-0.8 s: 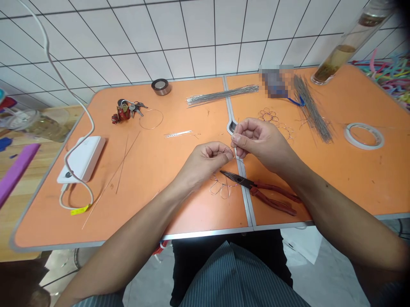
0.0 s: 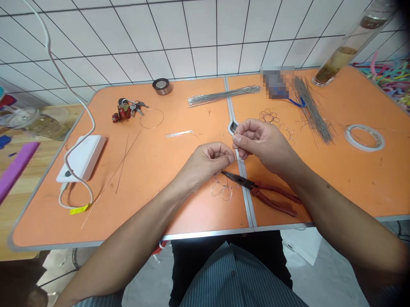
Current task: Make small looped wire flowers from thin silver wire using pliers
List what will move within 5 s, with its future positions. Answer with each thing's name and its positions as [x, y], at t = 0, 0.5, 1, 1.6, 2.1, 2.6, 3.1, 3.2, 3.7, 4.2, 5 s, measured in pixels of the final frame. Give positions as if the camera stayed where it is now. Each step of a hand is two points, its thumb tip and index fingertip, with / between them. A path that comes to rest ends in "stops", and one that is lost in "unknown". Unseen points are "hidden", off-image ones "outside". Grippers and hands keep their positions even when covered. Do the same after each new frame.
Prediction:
looped silver wire flower: [225, 175] [222, 172] [222, 172] [222, 169] [223, 168] [223, 165] [222, 164] [222, 164] [223, 164] stops
left hand: [238, 158]/[232, 160] [233, 156]/[228, 159] [235, 158]/[229, 161] [231, 153]/[227, 156] [230, 151]/[226, 157] [227, 151]/[224, 156] [226, 148]/[223, 153] stops
right hand: [226, 138]/[238, 139] [242, 137]/[229, 138] [244, 138]/[235, 146] [240, 136]/[236, 144] [237, 138]/[235, 145] [241, 141]/[237, 149] [232, 144]/[234, 147] [233, 146]/[234, 146] [232, 150]/[234, 149] stops

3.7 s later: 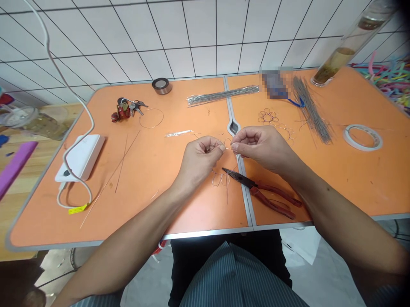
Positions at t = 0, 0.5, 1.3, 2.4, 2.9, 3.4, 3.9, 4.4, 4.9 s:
looped silver wire flower: [223, 163] [223, 163] [224, 165] [224, 166] [216, 155] [216, 154] [218, 156] [217, 154] [215, 152]
left hand: [225, 146]/[222, 152] [225, 146]/[222, 152] [227, 145]/[222, 151] [230, 146]/[226, 149] [214, 128]/[209, 133] [214, 131]/[211, 133] [222, 135]/[217, 138] [218, 132]/[213, 135] [214, 128]/[209, 132]

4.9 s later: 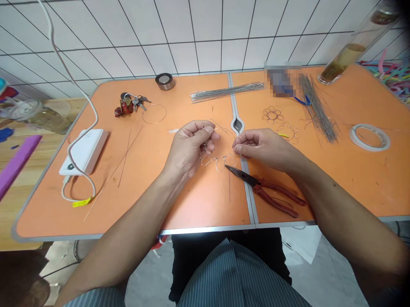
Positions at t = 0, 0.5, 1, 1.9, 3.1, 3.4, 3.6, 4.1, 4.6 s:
looped silver wire flower: [218, 149] [219, 150] [224, 155] [226, 160] [227, 164] [226, 165] stops
left hand: [219, 124]/[213, 128] [221, 126]/[215, 129] [230, 134]/[223, 135] [235, 139]/[230, 139] [229, 146]/[234, 142] [230, 147]/[233, 143] [237, 151]/[232, 144] [244, 152]/[234, 146] [232, 147]/[227, 146]
right hand: [233, 152]/[237, 150] [235, 150]/[237, 152] [238, 142]/[239, 146] [232, 143]/[236, 149] [228, 149]/[234, 153] [227, 150]/[234, 152] [226, 151]/[236, 151] [226, 151]/[236, 151] [227, 143]/[234, 147]

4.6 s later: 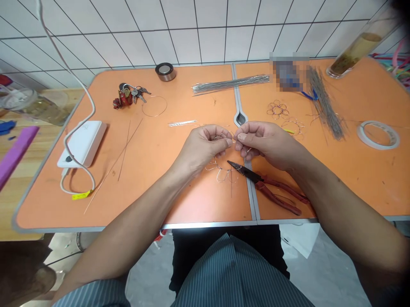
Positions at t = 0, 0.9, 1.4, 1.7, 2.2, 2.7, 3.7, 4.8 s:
left hand: [235, 142]/[231, 140] [235, 144]/[231, 138] [233, 132]/[231, 140] [237, 135]/[231, 141] [237, 137]/[232, 142] [236, 141]/[233, 136] [232, 134]/[229, 139] [232, 137]/[228, 142]
right hand: [230, 138]/[238, 142] [231, 145]/[236, 143] [229, 146]/[235, 143] [229, 147]/[234, 144] [229, 147]/[235, 145] [232, 143]/[236, 141] [224, 148]/[231, 145] [238, 146]/[236, 148]

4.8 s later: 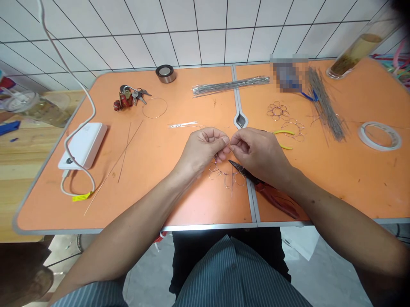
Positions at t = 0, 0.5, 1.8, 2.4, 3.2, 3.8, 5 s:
looped silver wire flower: [227, 165] [226, 159] [230, 155] [231, 154] [229, 153] stops
right hand: [238, 147]/[236, 150] [230, 143]/[236, 148] [230, 137]/[231, 142] [227, 138]/[230, 144] [229, 133]/[236, 142] [230, 138]/[229, 137] [234, 138]/[230, 139]

